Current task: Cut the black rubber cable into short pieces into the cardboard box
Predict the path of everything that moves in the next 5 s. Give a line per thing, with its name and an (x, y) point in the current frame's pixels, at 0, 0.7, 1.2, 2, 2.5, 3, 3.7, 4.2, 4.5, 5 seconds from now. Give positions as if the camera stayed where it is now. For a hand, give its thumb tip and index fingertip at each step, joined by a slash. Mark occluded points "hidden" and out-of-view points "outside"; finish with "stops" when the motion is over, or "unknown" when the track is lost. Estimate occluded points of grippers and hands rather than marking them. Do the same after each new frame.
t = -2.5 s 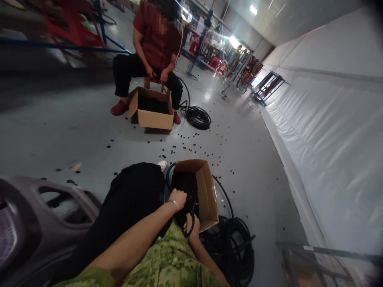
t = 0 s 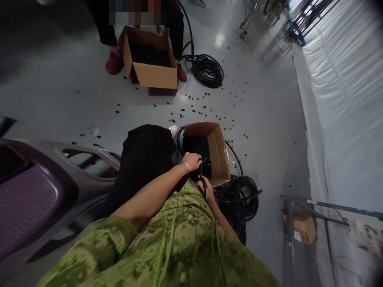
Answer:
right hand: (198, 181)/(199, 177) (205, 178)/(203, 174) (206, 177)/(204, 173) (204, 178)/(203, 175) (203, 179)/(202, 176) (198, 178)/(199, 175) stops

